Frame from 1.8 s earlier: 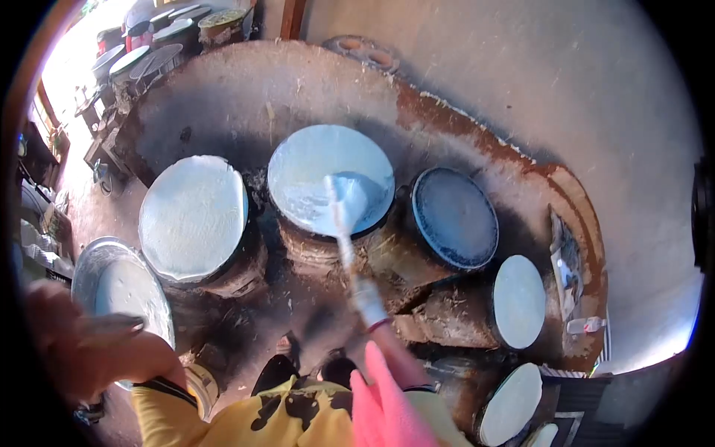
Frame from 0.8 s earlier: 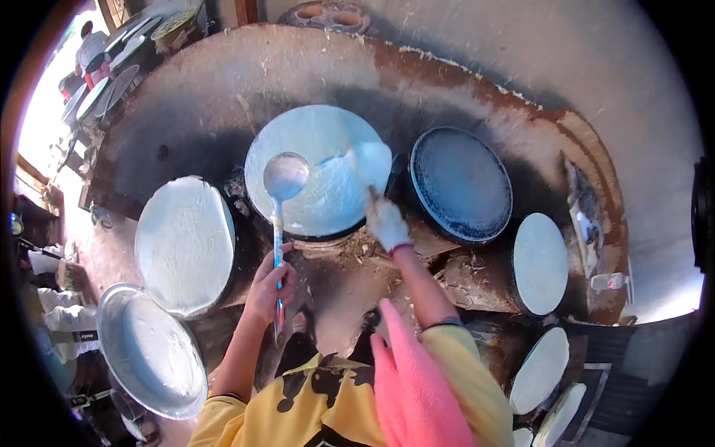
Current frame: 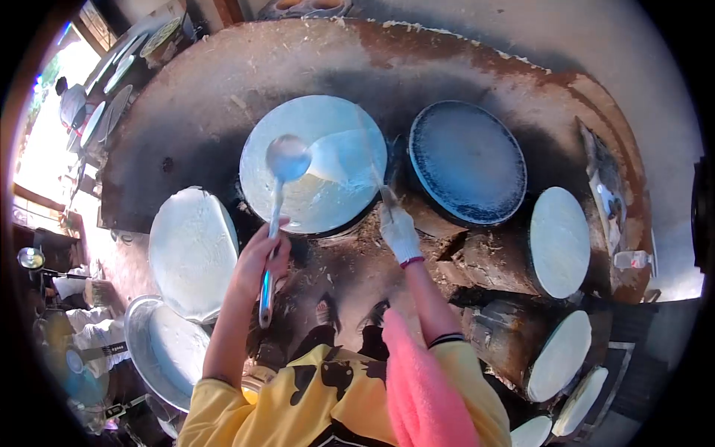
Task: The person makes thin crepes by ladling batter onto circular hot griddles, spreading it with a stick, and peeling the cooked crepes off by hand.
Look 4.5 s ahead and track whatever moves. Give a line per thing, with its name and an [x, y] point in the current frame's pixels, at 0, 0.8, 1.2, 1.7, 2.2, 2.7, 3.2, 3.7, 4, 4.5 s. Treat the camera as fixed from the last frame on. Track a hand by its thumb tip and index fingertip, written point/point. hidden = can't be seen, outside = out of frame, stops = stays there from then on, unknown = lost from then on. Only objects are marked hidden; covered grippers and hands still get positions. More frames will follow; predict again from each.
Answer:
metal ladle: [276, 210] [256, 231] [240, 242] [423, 167] [503, 172] [503, 129] [441, 136] [433, 139] [453, 142] [444, 107]
long spreading blade with wooden handle: [378, 173] [363, 226] [377, 201] [367, 280] [527, 212] [517, 188] [507, 160] [496, 160] [506, 153] [487, 154]
left hand: [277, 236]/[288, 222] [260, 244]/[262, 248] [233, 258]/[252, 267] [398, 169]/[435, 185] [487, 190]/[495, 171] [490, 146]/[495, 130] [432, 153]/[435, 143] [422, 158]/[431, 143] [450, 162]/[450, 148] [441, 128]/[441, 114]
right hand: [376, 214]/[377, 208] [355, 249]/[349, 256] [372, 239]/[374, 242] [388, 298]/[383, 284] [519, 229]/[512, 233] [508, 208]/[512, 202] [502, 183]/[503, 182] [496, 182]/[499, 171] [514, 179]/[515, 167] [498, 177]/[496, 170]

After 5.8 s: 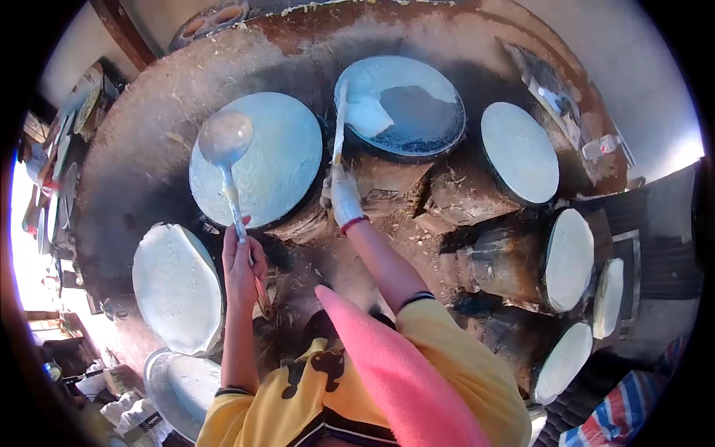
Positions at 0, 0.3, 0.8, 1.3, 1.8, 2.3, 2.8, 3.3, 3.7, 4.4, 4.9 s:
metal ladle: [232, 199] [248, 277] [290, 216] [369, 178] [402, 152] [399, 126] [381, 104] [359, 166] [343, 168] [371, 99] [376, 140]
long spreading blade with wooden handle: [338, 145] [395, 182] [429, 182] [464, 152] [453, 165] [466, 110] [460, 121] [471, 133] [455, 133] [448, 141] [403, 150]
left hand: [244, 237]/[248, 218] [270, 317]/[265, 295] [310, 259]/[304, 235] [387, 217]/[378, 192] [415, 185]/[408, 167] [405, 156]/[403, 144] [385, 130]/[389, 120] [368, 197]/[369, 180] [347, 196]/[354, 178] [377, 106]/[377, 107] [381, 146]/[382, 149]
right hand: [338, 162]/[331, 177] [391, 205]/[382, 219] [432, 197]/[421, 209] [478, 172]/[473, 191] [472, 179]/[470, 189] [475, 131]/[473, 132] [456, 148]/[460, 141] [467, 155]/[471, 141] [453, 136]/[450, 131] [467, 159]/[459, 151] [408, 181]/[408, 184]

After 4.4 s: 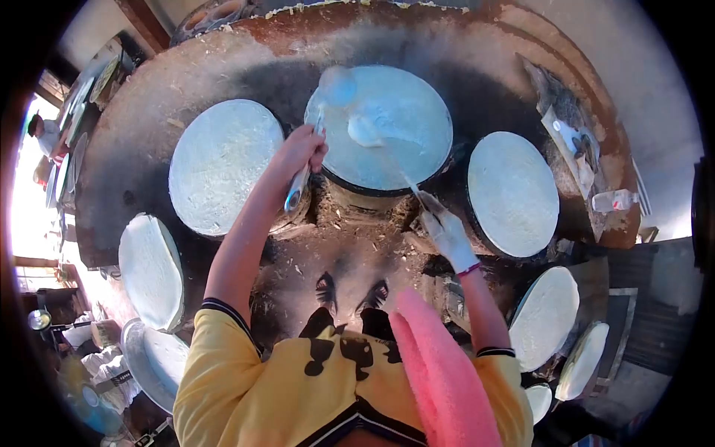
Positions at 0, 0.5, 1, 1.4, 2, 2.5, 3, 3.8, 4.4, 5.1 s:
metal ladle: [318, 129] [311, 179] [281, 238] [175, 345] [123, 391] [150, 349] [282, 346] [452, 313] [475, 295] [482, 326]
long spreading blade with wooden handle: [408, 181] [353, 186] [361, 197] [207, 272] [138, 404] [159, 363] [275, 365] [436, 331] [455, 324] [463, 342]
thin round crepe: [151, 272] [151, 272] [151, 272] [151, 272] [146, 277] [150, 210] [556, 427] [551, 336] [560, 337] [589, 414]
thin round crepe: [544, 317] [544, 317] [544, 317] [544, 317] [544, 317] [544, 317] [544, 317] [544, 317] [553, 320] [585, 404]
left hand: [324, 137]/[325, 138] [316, 185]/[319, 188] [276, 241]/[295, 239] [186, 358]/[188, 348] [135, 404]/[132, 392] [158, 364]/[159, 353] [270, 361]/[285, 350] [441, 335]/[447, 319] [462, 322]/[467, 307] [467, 340]/[474, 334]
right hand: [425, 207]/[420, 193] [351, 221]/[355, 221] [368, 227]/[368, 215] [230, 297]/[223, 280] [150, 318]/[150, 312] [171, 275]/[180, 260] [574, 439]/[580, 440] [522, 322]/[547, 323] [546, 334]/[546, 336] [610, 416]/[613, 415]

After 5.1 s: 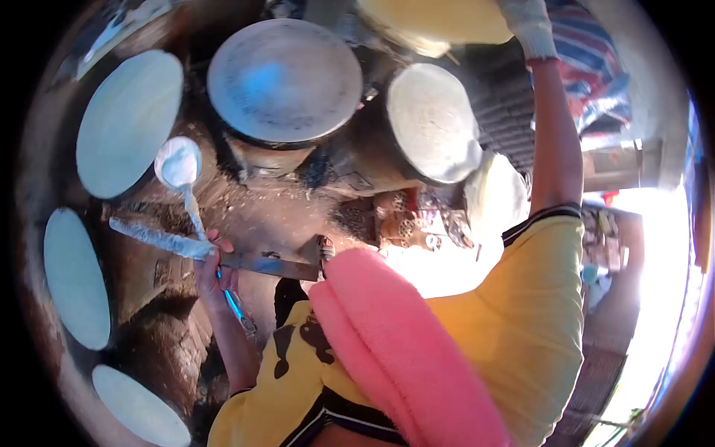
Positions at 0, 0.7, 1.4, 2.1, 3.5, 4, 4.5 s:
metal ladle: [198, 223] [363, 236] [348, 266] [380, 238] [392, 190] [340, 221] [336, 408]
long spreading blade with wooden handle: [214, 253] [374, 283] [360, 284] [380, 267] [390, 223] [342, 255] [299, 379]
thin round crepe: [438, 17] [474, 139] [456, 128] [486, 141] [571, 203] [526, 212] hidden
thin round crepe: [433, 123] [433, 123] [433, 123] [433, 123] [565, 204] hidden hidden
left hand: [210, 250]/[212, 231] [375, 279]/[368, 251] [363, 282]/[351, 268] [378, 264]/[383, 254] [385, 211]/[392, 201] [338, 248]/[340, 232] [345, 406]/[334, 400]
right hand: outside [465, 181]/[464, 164] [454, 161]/[450, 153] [484, 168]/[477, 172] [578, 187]/[578, 183] [484, 199]/[499, 189] [342, 371]/[325, 366]

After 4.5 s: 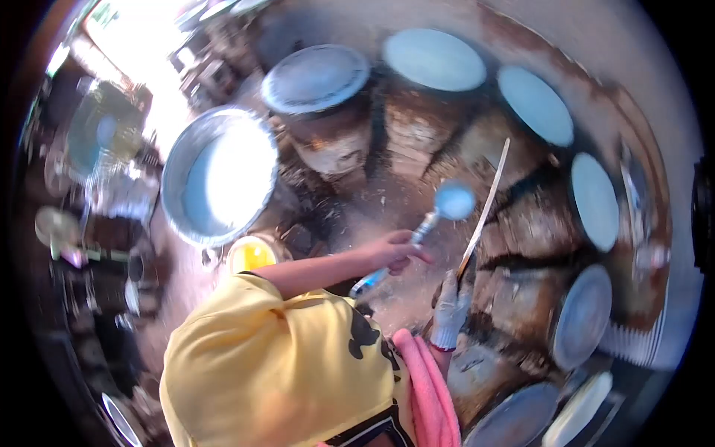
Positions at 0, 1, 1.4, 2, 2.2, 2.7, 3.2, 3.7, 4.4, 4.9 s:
metal ladle: [417, 237] [222, 171] [119, 123] [146, 139] [134, 80] [314, 62] [305, 55] [255, 71] [266, 89] [258, 63]
long spreading blade with wooden handle: [476, 235] [242, 157] [154, 71] [192, 122] [214, 76] [343, 64] [341, 76] [318, 61] [304, 64] [300, 64]
left hand: [418, 249]/[424, 244] [225, 174]/[227, 174] [117, 119]/[128, 117] [145, 143]/[152, 141] [136, 85]/[144, 82] [312, 73]/[310, 64] [294, 72]/[298, 56] [251, 87]/[248, 73] [267, 110]/[263, 97] [260, 73]/[259, 67]
right hand: [448, 275]/[457, 263] [252, 163]/[246, 157] [174, 76]/[165, 67] [211, 127]/[212, 118] [236, 95]/[236, 92] [345, 75]/[352, 76] [339, 96]/[347, 86] [315, 73]/[324, 68] [314, 74]/[317, 71] [319, 69]/[317, 63]

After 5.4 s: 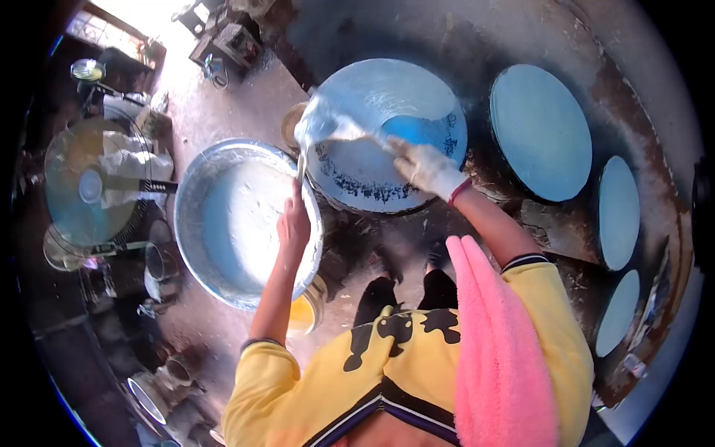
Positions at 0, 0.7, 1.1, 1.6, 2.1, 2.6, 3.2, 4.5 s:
metal ladle: [303, 159] [346, 230] [201, 265] [223, 356] [235, 308] [276, 297] [342, 251] [335, 185]
long spreading blade with wooden handle: [374, 136] [412, 176] [331, 234] [354, 277] [373, 256] [429, 234] [458, 201] [444, 169]
left hand: [301, 204]/[294, 177] [347, 276]/[337, 252] [223, 297]/[225, 280] [245, 374]/[247, 366] [251, 332]/[255, 324] [293, 321]/[300, 310] [356, 281]/[361, 272] [341, 200]/[349, 184]
right hand: [403, 161]/[398, 145] [434, 189]/[424, 183] [324, 242]/[322, 245] [356, 268]/[346, 273] [376, 260]/[368, 273] [439, 250]/[435, 268] [472, 227]/[471, 232] [448, 194]/[449, 176]

